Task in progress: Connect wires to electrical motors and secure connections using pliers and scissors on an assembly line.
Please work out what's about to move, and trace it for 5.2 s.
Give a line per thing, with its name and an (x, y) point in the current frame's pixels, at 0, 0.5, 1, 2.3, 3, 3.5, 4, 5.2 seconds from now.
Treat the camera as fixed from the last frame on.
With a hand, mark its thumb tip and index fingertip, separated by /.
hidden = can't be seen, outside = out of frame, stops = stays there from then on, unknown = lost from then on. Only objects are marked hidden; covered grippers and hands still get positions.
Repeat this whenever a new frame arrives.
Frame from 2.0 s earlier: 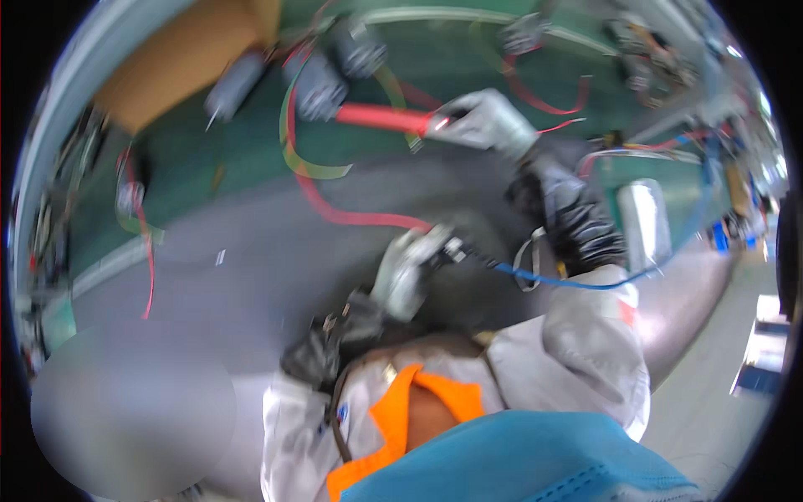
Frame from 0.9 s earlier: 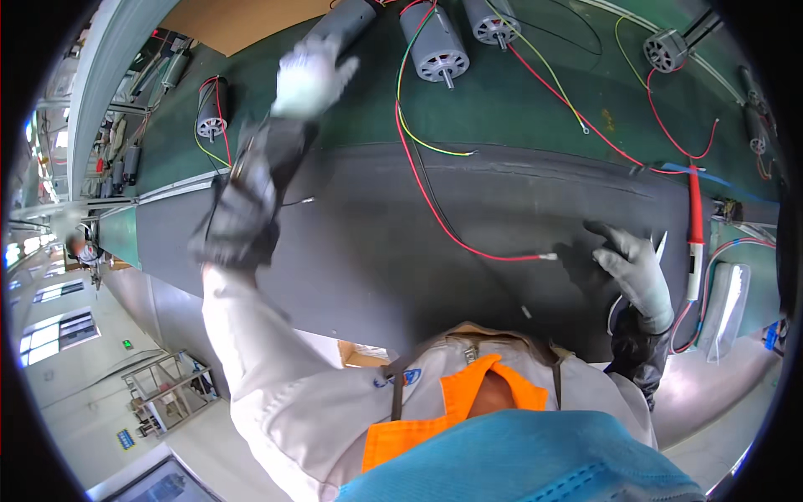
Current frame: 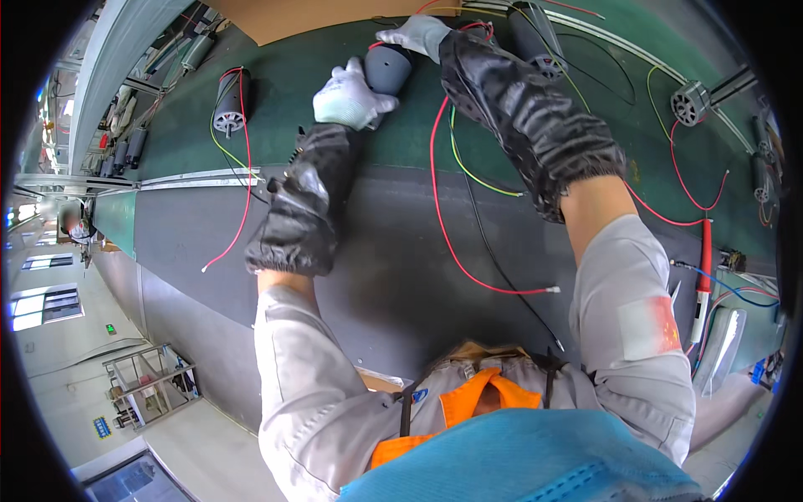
red and white test probe: (705, 276) (705, 276) (705, 276) (705, 276) (705, 276) (705, 276) (698, 255) (343, 103)
blue test lead with clip: (693, 267) (693, 267) (693, 267) (575, 337) (586, 326) (583, 325) (545, 273) (589, 248)
gray motor with wires: (385, 70) (386, 81) (390, 80) (308, 111) stops
left hand: (397, 106)/(361, 65) (389, 118)/(361, 69) (388, 113)/(358, 67) (432, 397)/(434, 390) (547, 269)/(549, 260) (559, 286)/(562, 284) (492, 255)/(512, 246) (313, 181)/(312, 175)
right hand: (381, 40)/(400, 36) (479, 4)/(472, 10) (517, 36)/outside (572, 348)/(561, 341) (569, 324)/(588, 276) (567, 319)/(594, 286) (686, 274)/(696, 269) (392, 105)/(382, 83)

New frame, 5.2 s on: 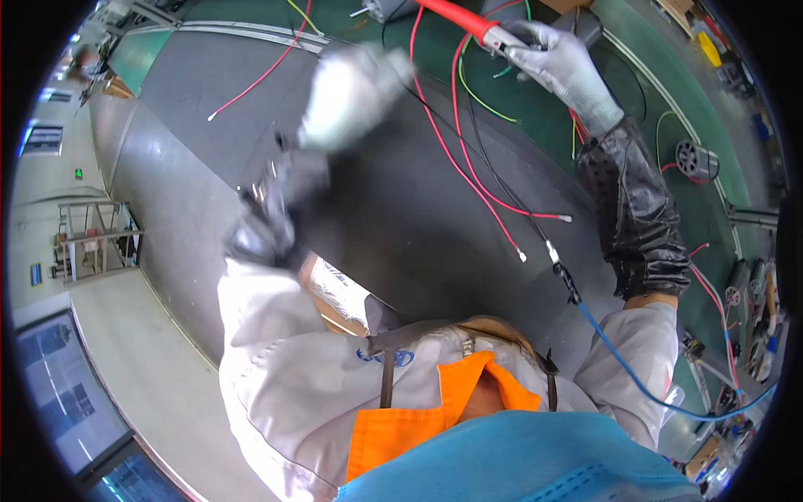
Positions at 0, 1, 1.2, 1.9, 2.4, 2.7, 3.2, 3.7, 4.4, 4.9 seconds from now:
red and white test probe: (469, 23) (470, 65) (484, 66) (675, 328) stops
blue test lead with clip: (580, 304) (580, 304) (580, 304) (702, 286) (635, 304) (673, 315) stops
gray motor with wires: (580, 28) (580, 28) (580, 28) (580, 28) (580, 28) (576, 44) (560, 60) (597, 277) (573, 315) (546, 331)
left hand: (405, 66)/(402, 62) (281, 18)/(294, 23) (310, 58)/(328, 52) (611, 187)/(620, 171) (506, 99)/(503, 86) (540, 35)/(540, 8) (555, 42)/(547, 32) (570, 248)/(537, 194) (559, 224)/(519, 227) (530, 238)/(509, 227)
right hand: (509, 50)/(505, 31) (500, 88)/(501, 81) (516, 95)/(510, 78) (665, 265)/(686, 238) (650, 297)/(659, 282) (649, 300)/(665, 274) (600, 296)/(608, 267) (600, 251)/(615, 230) (408, 334)/(409, 328) (660, 394)/(670, 383)

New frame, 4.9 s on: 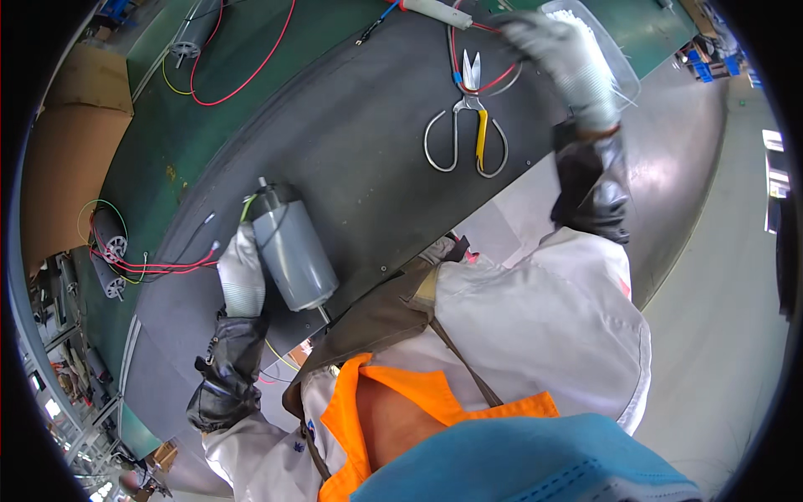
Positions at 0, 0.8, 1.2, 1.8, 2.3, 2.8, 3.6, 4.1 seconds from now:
gray motor with wires: (292, 248) (285, 262) (287, 251) (281, 263) (287, 263) (292, 250) (309, 238) (328, 238)
white zip tie: hidden hidden (356, 173) (294, 234) (263, 204) (286, 181) (310, 180) (327, 149)
left hand: (243, 222)/(251, 227) (265, 210)/(268, 245) (237, 220)/(248, 237) (241, 227)/(259, 239) (245, 215)/(267, 220) (279, 200)/(276, 193) (295, 206)/(278, 182) (325, 205)/(311, 196)
right hand: (528, 42)/(517, 22) (474, 66)/(457, 54) (350, 141)/(345, 136) (324, 232)/(305, 227) (315, 243)/(283, 234) (289, 175)/(275, 149) (335, 161)/(327, 159) (331, 111)/(322, 109)

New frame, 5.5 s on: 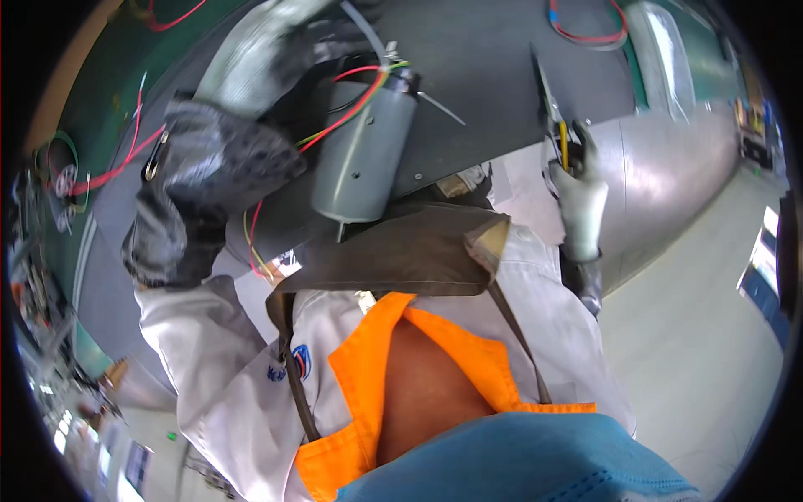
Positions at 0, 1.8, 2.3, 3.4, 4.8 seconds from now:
blue test lead with clip: outside outside (452, 127) (455, 30) (510, 46)
yellow-handled scissors: (557, 123) (534, 41) stops
left hand: outside (207, 106)/(222, 73) (295, 146)/(326, 137) (358, 29)/(381, 16) (402, 36)/(429, 29)
right hand: (559, 164)/(575, 128) outside (429, 154)/(407, 145) (441, 26)/outside outside

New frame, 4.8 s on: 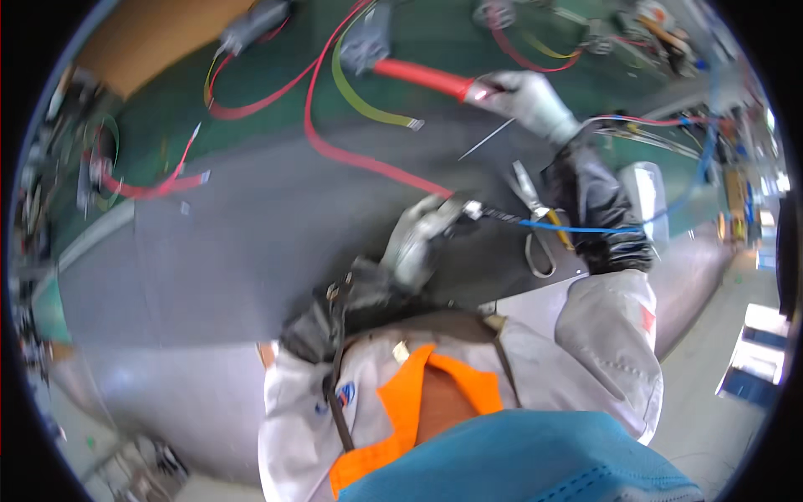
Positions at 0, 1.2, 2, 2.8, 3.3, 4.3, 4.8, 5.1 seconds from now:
red and white test probe: (442, 83) (589, 165) stops
blue test lead with clip: (521, 222) (536, 121) stops
gray motor with wires: (255, 25) hidden (265, 122) (355, 286) (331, 314) (339, 300) (388, 307) (370, 301)
white zip tie: (487, 138) (487, 138) (487, 138) (487, 138) (487, 138) (487, 138) (443, 178) (410, 209)
left hand: (451, 203)/(468, 199) (272, 50)/(270, 28) (280, 166)/(229, 133) (320, 258)/(309, 244) (270, 284)/(275, 267) (299, 233)/(307, 239) (366, 233)/(361, 212) (345, 237)/(324, 244)
right hand: (486, 97)/(482, 85) (535, 189)/(529, 182) (356, 237)/(339, 201) (385, 239)/(351, 191) (379, 156)/(361, 134) (305, 410)/(287, 408) (417, 79)/(424, 78) (427, 63)/(433, 62)

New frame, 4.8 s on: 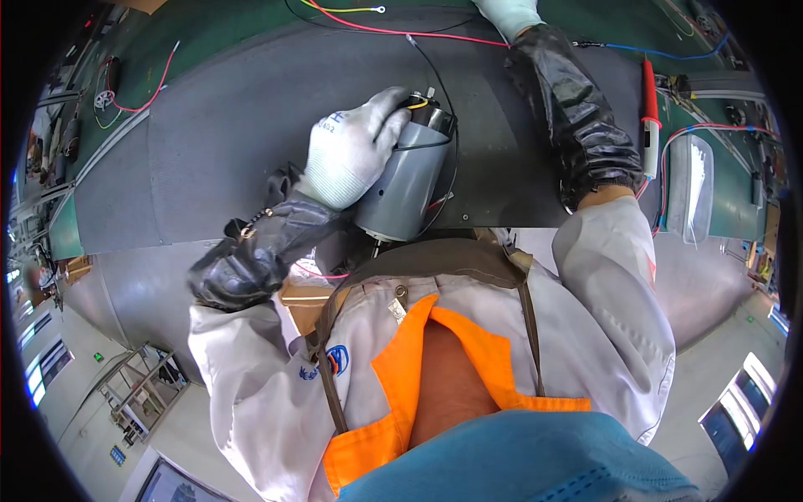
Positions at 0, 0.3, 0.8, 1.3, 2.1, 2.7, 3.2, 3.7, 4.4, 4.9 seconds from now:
yellow-handled scissors: (585, 148) (585, 148) (585, 148) (585, 148) (585, 148) (585, 148) (585, 148) (585, 148) (599, 178) (516, 144)
gray motor with wires: (406, 171) (390, 167) (378, 169) (379, 175) (410, 179) (420, 176) (426, 185) (418, 196) (419, 180) (419, 180)
white zip tie: (471, 73) (435, 100) (373, 153) (366, 124) (430, 98) (458, 102) (464, 79) (441, 118) (450, 90) (426, 92)
left hand: (399, 112)/(398, 93) (375, 114)/(351, 125) (352, 107)/(341, 141) (347, 104)/(361, 116) (414, 100)/(415, 93) (404, 118)/(395, 88) (448, 130)/(437, 116) (412, 171)/(436, 140) (443, 43)/(461, 61) (410, 45)/(431, 57)
right hand: outside outside (439, 100)/(421, 95) (406, 152)/(387, 126) (436, 88)/(417, 69) (490, 74)/(483, 71) (490, 54)/(469, 52) (419, 56)/(402, 60) (587, 216)/(595, 182) (512, 177)/(529, 134)

